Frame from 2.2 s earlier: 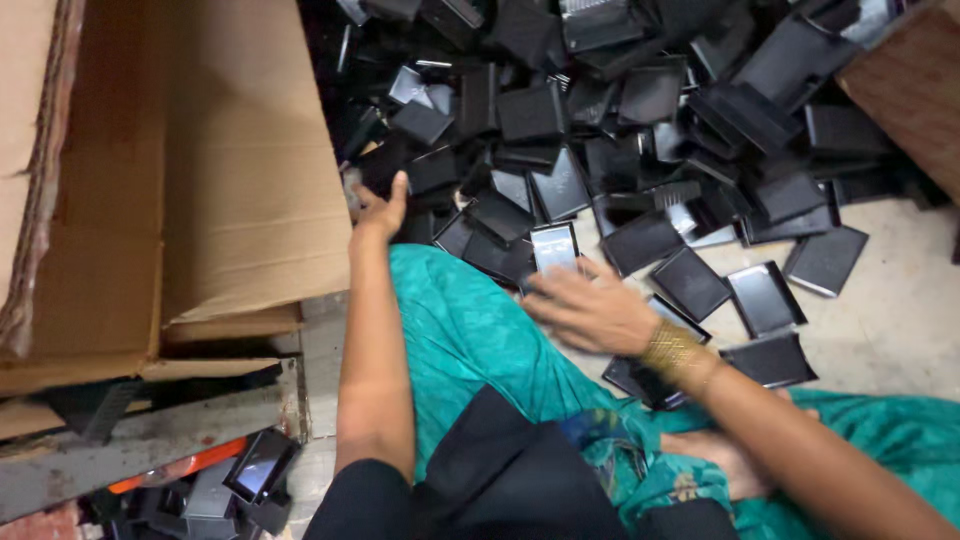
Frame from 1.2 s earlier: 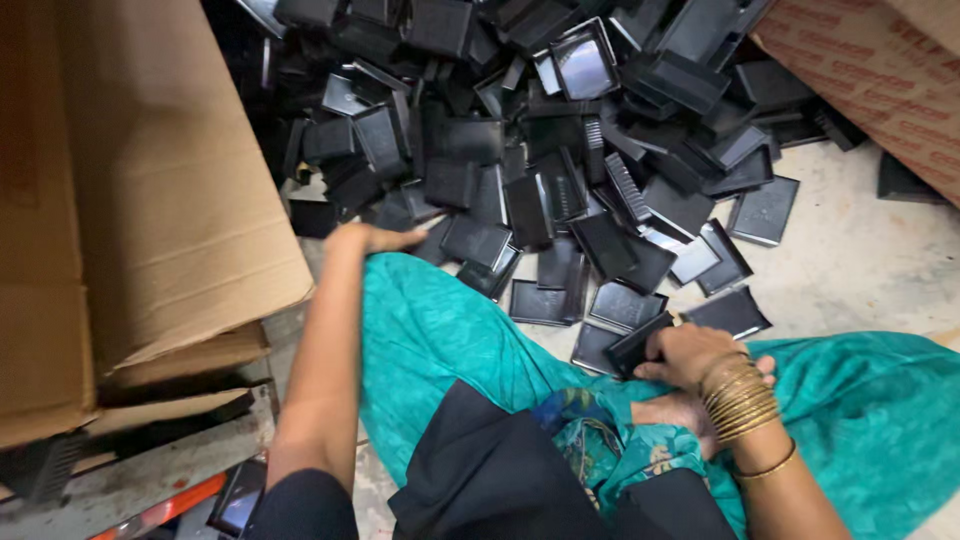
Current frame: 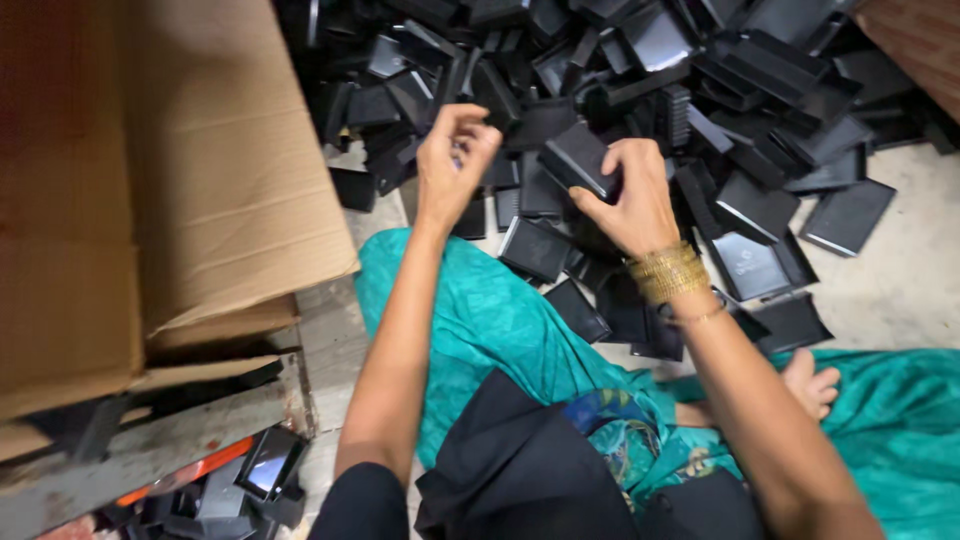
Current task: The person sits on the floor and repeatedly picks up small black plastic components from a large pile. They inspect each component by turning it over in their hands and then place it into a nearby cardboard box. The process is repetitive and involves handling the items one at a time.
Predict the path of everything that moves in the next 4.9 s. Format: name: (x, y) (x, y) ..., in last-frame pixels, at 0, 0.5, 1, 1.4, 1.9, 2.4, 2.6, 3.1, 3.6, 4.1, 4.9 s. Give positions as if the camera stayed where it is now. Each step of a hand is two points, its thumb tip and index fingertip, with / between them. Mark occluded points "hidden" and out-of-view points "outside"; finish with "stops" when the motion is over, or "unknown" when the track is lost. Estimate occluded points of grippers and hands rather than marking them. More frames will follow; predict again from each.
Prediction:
black plastic case half: (582, 160) (517, 173) (561, 170) (527, 184) (566, 170) (581, 174) (594, 177) (564, 228) hidden hidden hidden
black plastic case half: hidden (600, 216) (600, 216) (602, 191) (627, 159) (600, 172) (610, 178) (574, 233) hidden hidden hidden
black plastic case half: hidden hidden hidden hidden hidden hidden hidden hidden hidden (633, 116) (641, 133)
left hand: (497, 136)/(484, 114) (476, 141)/(470, 134) (587, 182)/(540, 139) (575, 204)/(554, 142) (538, 147)/(564, 115) (565, 158)/(587, 121) (568, 156)/(597, 120) (508, 155)/(534, 194) (479, 147)/(510, 132) (523, 143)/(545, 146) (549, 143)/(558, 120)
right hand: (575, 196)/(610, 168) (657, 180)/(663, 166) (651, 180)/(661, 156) (592, 231)/(622, 206) (608, 207)/(634, 188) (580, 228)/(617, 155) (588, 223)/(626, 152) (563, 257)/(575, 223) outside (653, 143)/(678, 88) (642, 156)/(664, 116)

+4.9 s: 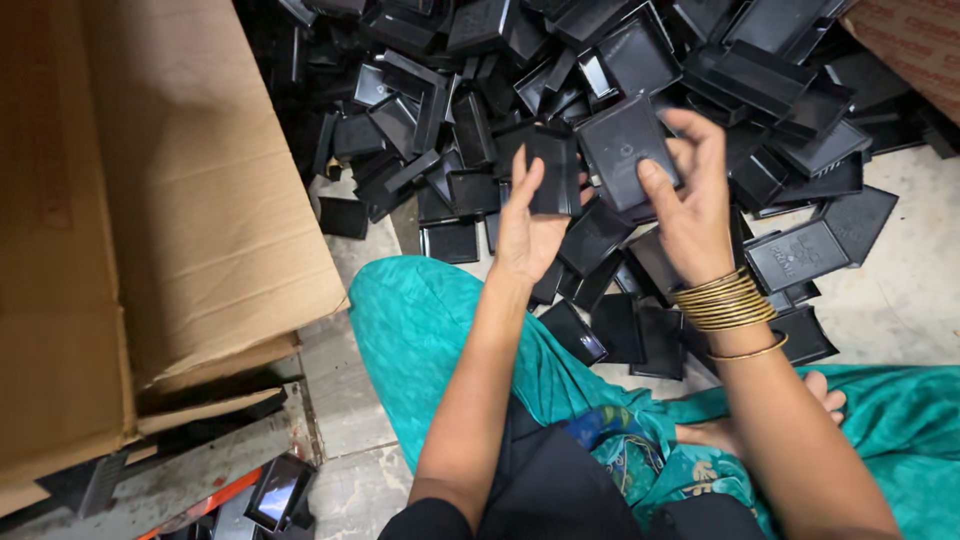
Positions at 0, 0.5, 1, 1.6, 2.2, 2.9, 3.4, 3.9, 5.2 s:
black plastic case half: (552, 171) (541, 158) (554, 188) (569, 184) (560, 243) hidden hidden hidden hidden
black plastic case half: (627, 153) (616, 176) (602, 160) (583, 180) (569, 242) hidden hidden hidden hidden
ribbed black plastic case half: hidden hidden hidden hidden hidden hidden (691, 91) (525, 180) (567, 199)
black plastic case half: hidden hidden hidden hidden hidden hidden hidden (619, 164) (587, 199)
left hand: (535, 165)/(544, 140) (567, 176)/(529, 125) (547, 171)/(558, 132) (544, 175)/(559, 130) (501, 166)/(538, 200) (512, 164)/(542, 160) (598, 177)/(562, 135) (487, 157)/(504, 133) (540, 173)/(573, 144)
right hand: (629, 176)/(649, 134) (601, 208)/(631, 147) (590, 205)/(622, 139) (568, 223)/(599, 138) (577, 269)/(597, 239) (713, 10)/outside (694, 131)/(707, 102) (613, 202)/(629, 187) (567, 240)/(601, 192)

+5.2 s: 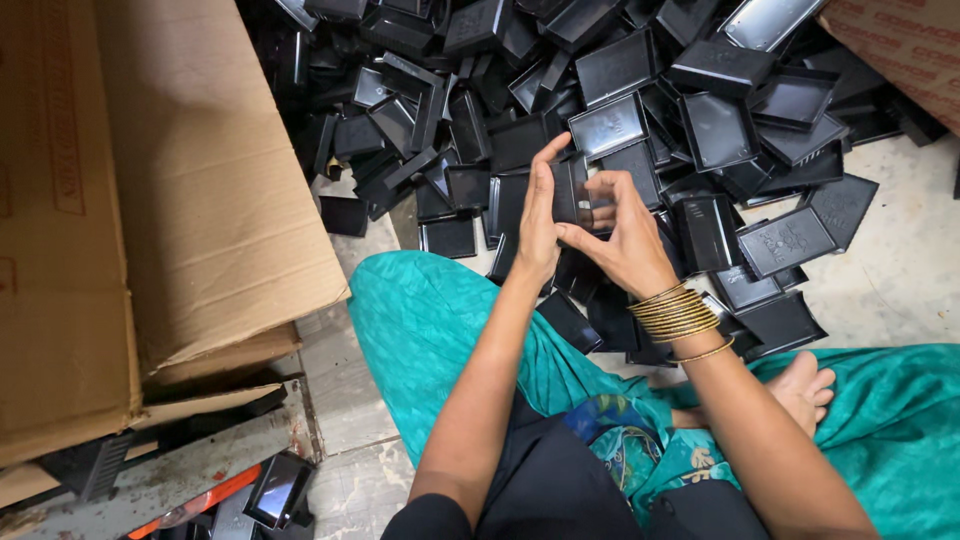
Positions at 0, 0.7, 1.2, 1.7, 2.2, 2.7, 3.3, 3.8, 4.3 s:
ribbed black plastic case half: (561, 192) (546, 231) hidden hidden hidden hidden hidden hidden hidden
black plastic case half: (581, 192) (555, 235) hidden hidden hidden hidden hidden hidden hidden
black plastic case half: hidden hidden hidden (734, 98) (560, 182) (556, 188) (558, 184) (561, 198) (563, 192)
black plastic case half: hidden hidden hidden hidden hidden (695, 164) (577, 181) (579, 195) (575, 189)
left hand: (534, 167)/(566, 140) (490, 160)/(525, 198) (476, 159)/(508, 141) (519, 153)/(534, 151) (529, 160)/(546, 136) (510, 157)/(552, 134) (526, 158)/(559, 132) (537, 160)/(551, 136) (528, 159)/(553, 132)
right hand: (561, 232)/(594, 186) (555, 261)/(569, 231) outside (738, 114)/(770, 93) (624, 178)/(637, 161) (668, 158)/(692, 154) (565, 227)/(599, 160) (570, 214)/(596, 165) (574, 214)/(595, 154)

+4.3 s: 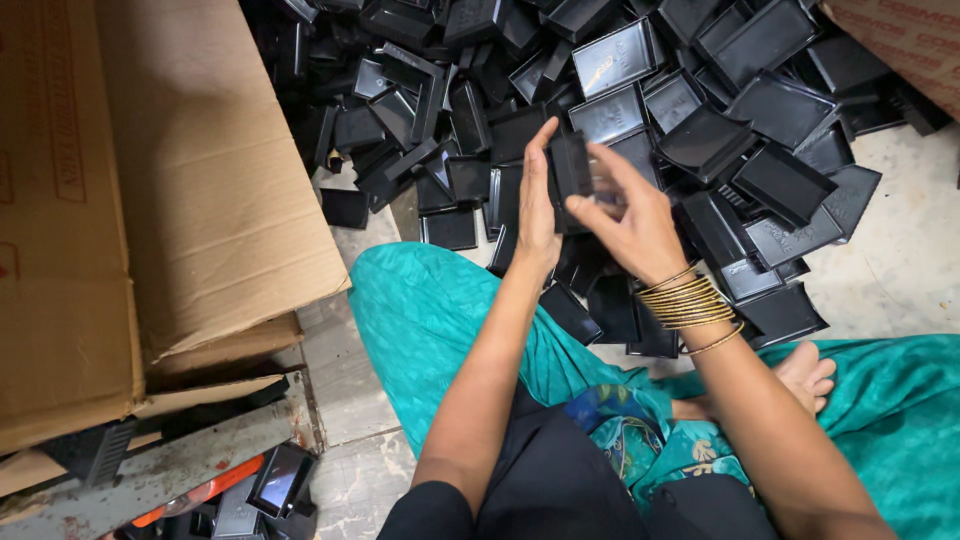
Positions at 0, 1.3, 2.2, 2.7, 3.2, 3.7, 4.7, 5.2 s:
black plastic case half: hidden hidden hidden (461, 227) (457, 222) (489, 186) (485, 208) (500, 300)
black plastic case half: hidden hidden hidden hidden hidden (653, 203) (507, 221) (504, 301)
left hand: (529, 150)/(553, 122) (394, 214)/(400, 220) (372, 243)/(426, 244) (465, 205)/(444, 211) (461, 243)/(447, 189) (467, 168)/(483, 164) (426, 154)/(425, 127) (396, 171)/(386, 160)
right hand: (575, 204)/(596, 144) outside (538, 247)/(519, 221) (528, 287)/(514, 268) (564, 305)/(553, 269) (661, 173)/(663, 154) (515, 254)/(514, 212) (496, 319)/(507, 292)

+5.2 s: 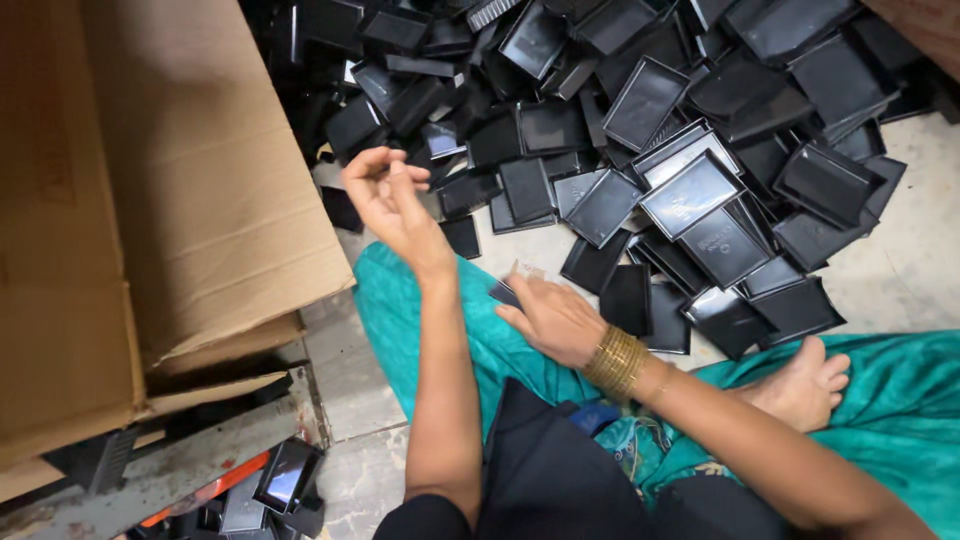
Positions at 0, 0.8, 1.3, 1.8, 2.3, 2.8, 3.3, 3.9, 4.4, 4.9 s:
black plastic case half: (603, 207) (603, 207) (603, 207) (600, 207) (584, 192) (588, 212) (592, 199) (583, 201) (590, 196) (604, 187)
black plastic case half: hidden hidden hidden hidden hidden (748, 176) (742, 178) (599, 182) (616, 176) (613, 187)
notched black plastic cover: hidden hidden hidden hidden hidden hidden (860, 196) (874, 209) stops
left hand: (400, 163)/(389, 152) (487, 239)/(435, 192) (468, 237)/(438, 185) (518, 225)/(487, 202) (544, 163)/(554, 130) (560, 166)/(552, 154) (598, 232)/(592, 213) (563, 176)/(588, 157) (565, 165)/(597, 136) (566, 171)/(601, 137)

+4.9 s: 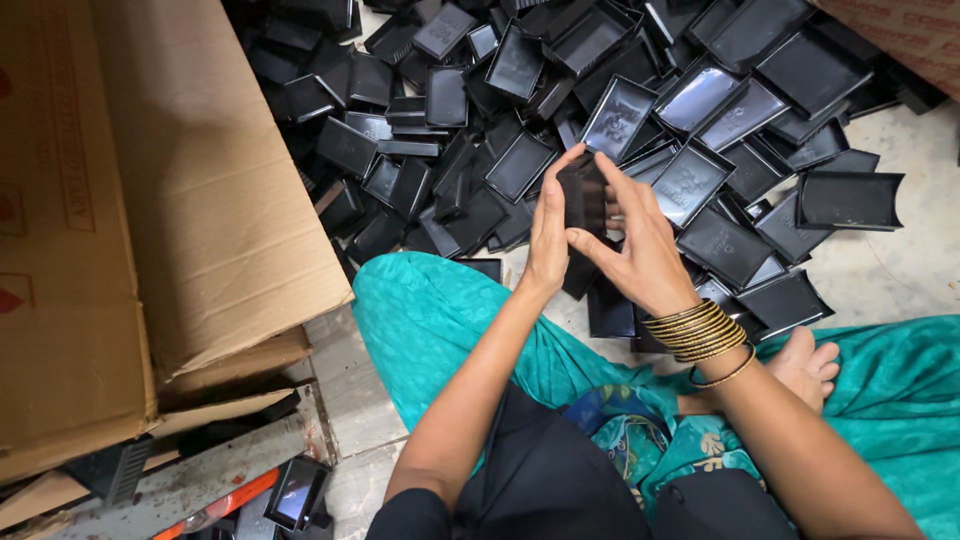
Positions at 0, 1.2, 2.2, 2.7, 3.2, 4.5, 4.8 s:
black plastic case half: (618, 118) (618, 118) (609, 120) (596, 143) (539, 197) (548, 242) hidden
black plastic case half: hidden hidden (715, 149) (686, 121) (550, 199) (559, 248) (697, 94)
left hand: (543, 183)/(577, 149) (486, 166)/(501, 149) (606, 169)/(600, 145) (557, 164)/(563, 162) (507, 185)/(538, 157) (491, 181)/(527, 216) (508, 164)/(535, 151)
right hand: (569, 243)/(601, 159) (852, 35)/outside (696, 172)/(749, 137) (677, 157)/(694, 130) (551, 246)/(561, 204) (552, 269)/(566, 241) (711, 133)/(725, 136)

